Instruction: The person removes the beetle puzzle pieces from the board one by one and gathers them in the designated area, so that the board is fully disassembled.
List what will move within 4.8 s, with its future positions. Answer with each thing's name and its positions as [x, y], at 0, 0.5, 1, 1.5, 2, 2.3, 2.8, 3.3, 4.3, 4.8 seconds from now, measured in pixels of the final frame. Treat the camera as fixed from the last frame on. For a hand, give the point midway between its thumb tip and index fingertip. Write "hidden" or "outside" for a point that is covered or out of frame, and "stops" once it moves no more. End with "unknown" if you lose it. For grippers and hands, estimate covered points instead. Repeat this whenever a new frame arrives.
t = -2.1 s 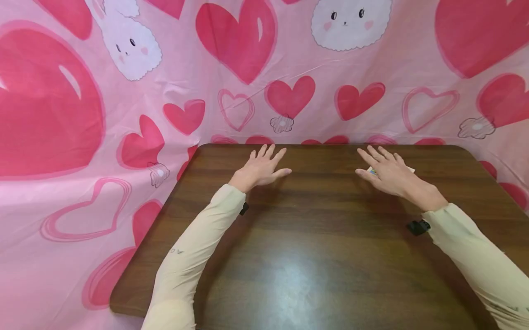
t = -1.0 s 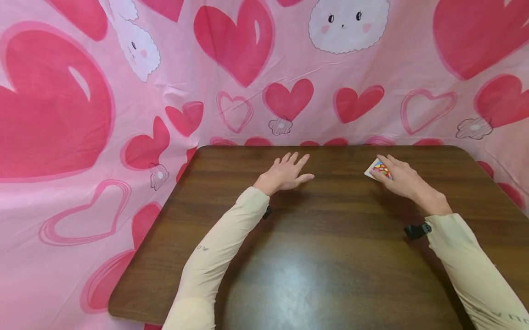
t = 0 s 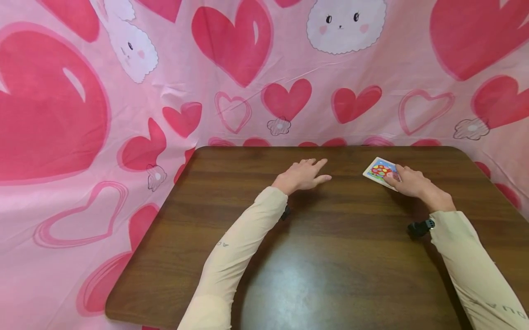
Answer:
wooden beetle puzzle board: [384, 172] [386, 173] [386, 174] [381, 176] [373, 178] [366, 181] [356, 184] [348, 187] [342, 190] [336, 192]
left hand: [331, 169] [338, 173] [344, 175] [344, 175] [343, 178] [343, 179] [341, 181] [340, 184] [332, 189] [325, 190]
right hand: [394, 172] [398, 187] [398, 189] [392, 190] [383, 194] [378, 196] [368, 197] [360, 195] [353, 198] [347, 200]

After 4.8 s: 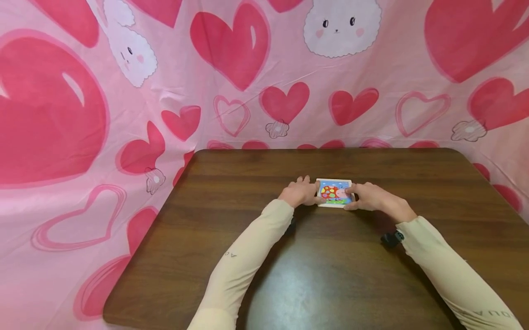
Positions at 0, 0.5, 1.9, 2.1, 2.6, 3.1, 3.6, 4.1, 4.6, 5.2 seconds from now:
wooden beetle puzzle board: [334, 193] [329, 195] [316, 201] stops
left hand: [324, 192] [319, 194] [305, 202] stops
right hand: [345, 202] [341, 203] [327, 212] [326, 212] [327, 212] [320, 201] [310, 196] stops

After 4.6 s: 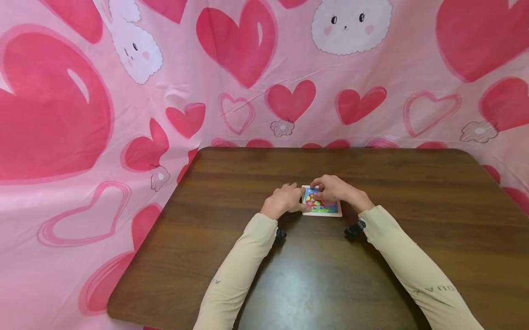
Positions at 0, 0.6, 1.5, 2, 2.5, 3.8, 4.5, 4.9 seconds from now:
blue puzzle piece with red-yellow tab: [309, 192] [309, 192] [310, 193] [310, 192] [310, 191] [320, 188] [336, 189] [344, 189]
right hand: [312, 194] [312, 195] [309, 196] [310, 194] [311, 192] [321, 189] [336, 189] [346, 188]

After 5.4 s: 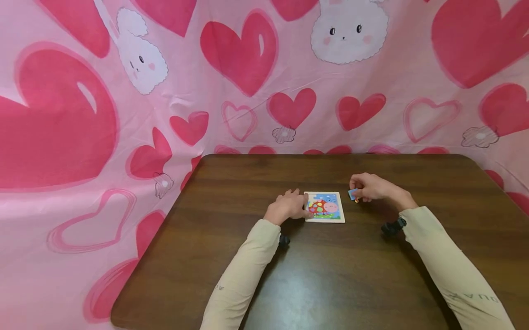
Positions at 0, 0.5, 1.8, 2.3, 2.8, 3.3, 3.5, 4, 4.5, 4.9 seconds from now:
right hand: [355, 195] [358, 195] [338, 196] [328, 196] [325, 200] [325, 201] [325, 201] [325, 200] [325, 198] [323, 202]

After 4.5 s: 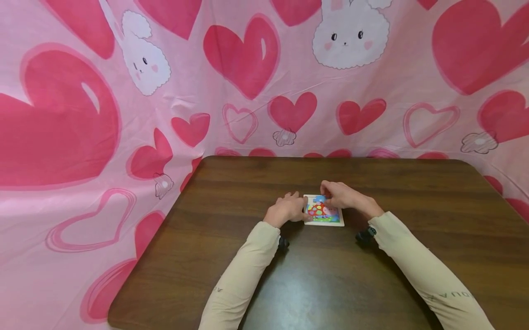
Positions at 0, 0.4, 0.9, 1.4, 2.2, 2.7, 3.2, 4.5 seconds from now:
blue puzzle piece with pink edge: [321, 199] [321, 199] [323, 196] [335, 196] [362, 194] [369, 197] [371, 197] [372, 202]
right hand: [324, 201] [323, 205] [326, 200] [339, 196] [365, 194] [373, 195] [375, 198] [361, 195]

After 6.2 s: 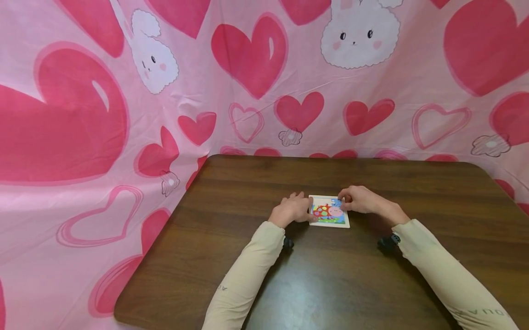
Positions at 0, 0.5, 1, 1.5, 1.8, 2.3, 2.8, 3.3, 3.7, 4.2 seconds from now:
blue corner puzzle piece: [336, 203] [336, 203] [337, 202] [338, 201] [338, 201] [339, 195] [350, 196] [363, 193] [372, 193] [384, 198]
right hand: [341, 205] [340, 206] [340, 205] [340, 203] [339, 203] [341, 198] [354, 196] [367, 192] [377, 191] [388, 196]

